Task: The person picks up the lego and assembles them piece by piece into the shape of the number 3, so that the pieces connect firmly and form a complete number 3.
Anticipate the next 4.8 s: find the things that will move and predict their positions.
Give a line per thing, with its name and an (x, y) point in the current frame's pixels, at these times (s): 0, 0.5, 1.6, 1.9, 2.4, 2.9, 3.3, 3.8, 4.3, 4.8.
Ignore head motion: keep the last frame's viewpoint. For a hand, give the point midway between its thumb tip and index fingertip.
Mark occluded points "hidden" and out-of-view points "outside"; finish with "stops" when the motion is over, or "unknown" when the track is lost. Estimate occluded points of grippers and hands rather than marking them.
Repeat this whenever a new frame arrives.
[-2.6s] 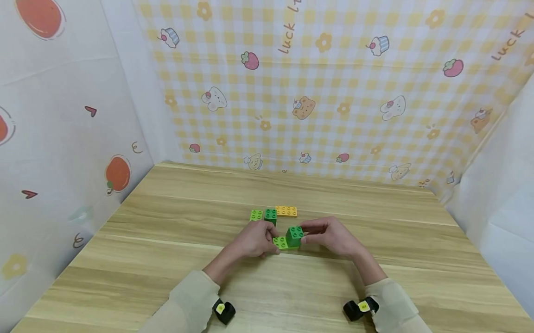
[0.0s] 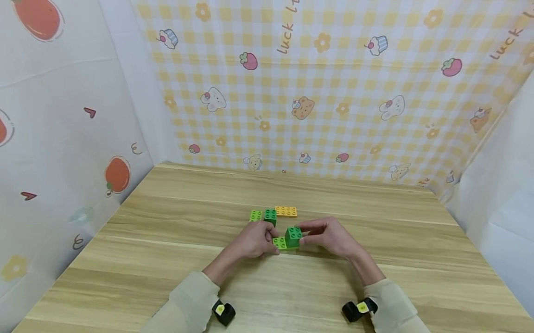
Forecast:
left hand: (275, 248) (275, 248) (275, 248) (275, 248) (276, 248) (276, 248) (276, 248) (276, 247) (257, 222) (251, 224)

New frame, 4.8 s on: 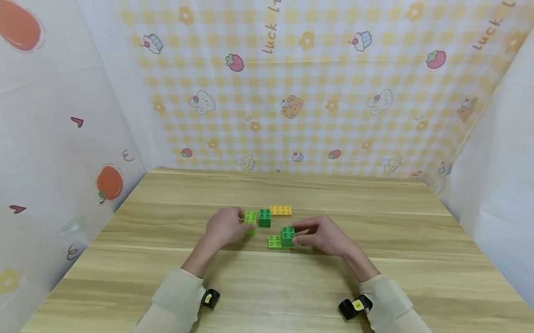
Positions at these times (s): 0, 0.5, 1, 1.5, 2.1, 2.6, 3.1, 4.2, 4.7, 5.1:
lime green flat lego plate: (250, 221) (250, 220) (246, 218) (244, 215) (245, 207) (246, 205) (249, 205) (257, 205) (262, 208) (267, 211)
left hand: (245, 225) (247, 232) (239, 231) (237, 225) (235, 215) (235, 211) (237, 210) (246, 208) (252, 211) (257, 214)

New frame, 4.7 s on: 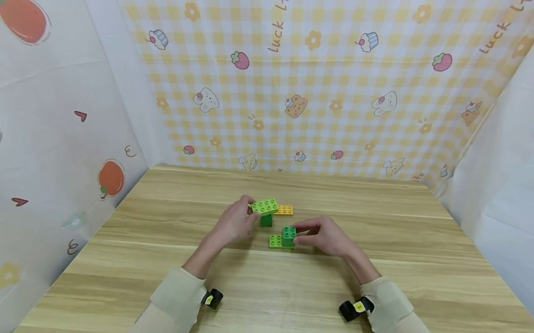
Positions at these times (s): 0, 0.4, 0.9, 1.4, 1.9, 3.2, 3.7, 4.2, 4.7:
lime green flat lego plate: (264, 207) (269, 210) (273, 215) (274, 217) (276, 219) (282, 227) stops
left hand: (255, 210) (259, 213) (262, 217) (264, 219) (265, 221) (269, 229) (271, 230) stops

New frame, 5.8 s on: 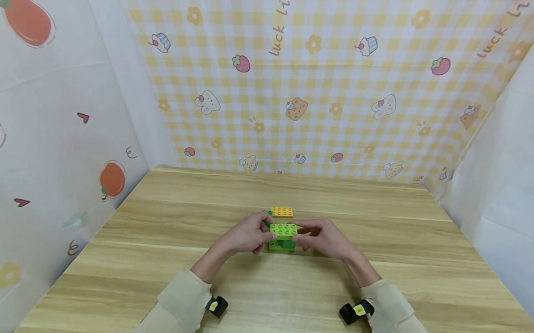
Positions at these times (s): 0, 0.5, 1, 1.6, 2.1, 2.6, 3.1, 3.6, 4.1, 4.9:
left hand: (273, 234) (273, 234) (273, 233) (271, 231) (261, 216) (262, 214) (263, 216) stops

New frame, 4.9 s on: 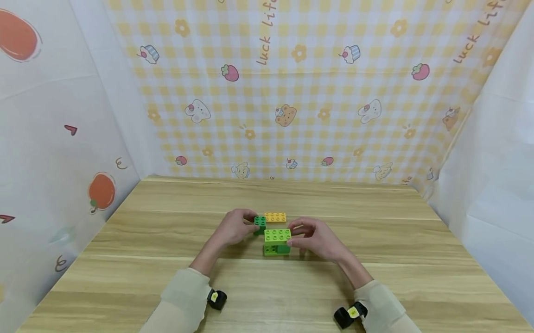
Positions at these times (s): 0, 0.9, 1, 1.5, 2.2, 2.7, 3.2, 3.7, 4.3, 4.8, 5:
dark green square lego brick: (260, 224) (260, 223) (260, 223) (262, 219) (264, 217) (265, 216) (268, 215) (270, 215) (273, 217) stops
left hand: (255, 224) (255, 224) (255, 223) (256, 220) (258, 218) (259, 218) (261, 217) (265, 216) (268, 219) (270, 221) (270, 222)

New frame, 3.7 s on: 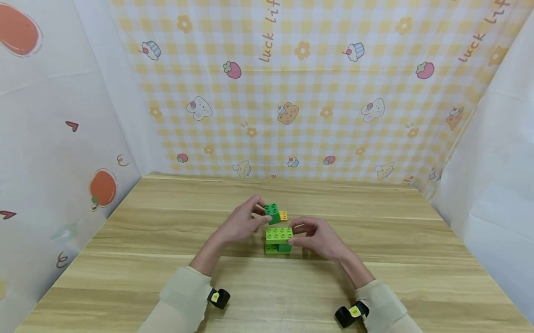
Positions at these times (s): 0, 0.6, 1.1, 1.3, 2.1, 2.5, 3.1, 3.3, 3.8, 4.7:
dark green square lego brick: (272, 214) (276, 216) (278, 218) (279, 219) (281, 222) (282, 224) stops
left hand: (267, 215) (270, 218) (271, 220) (272, 221) (274, 225) (276, 227) (277, 228) stops

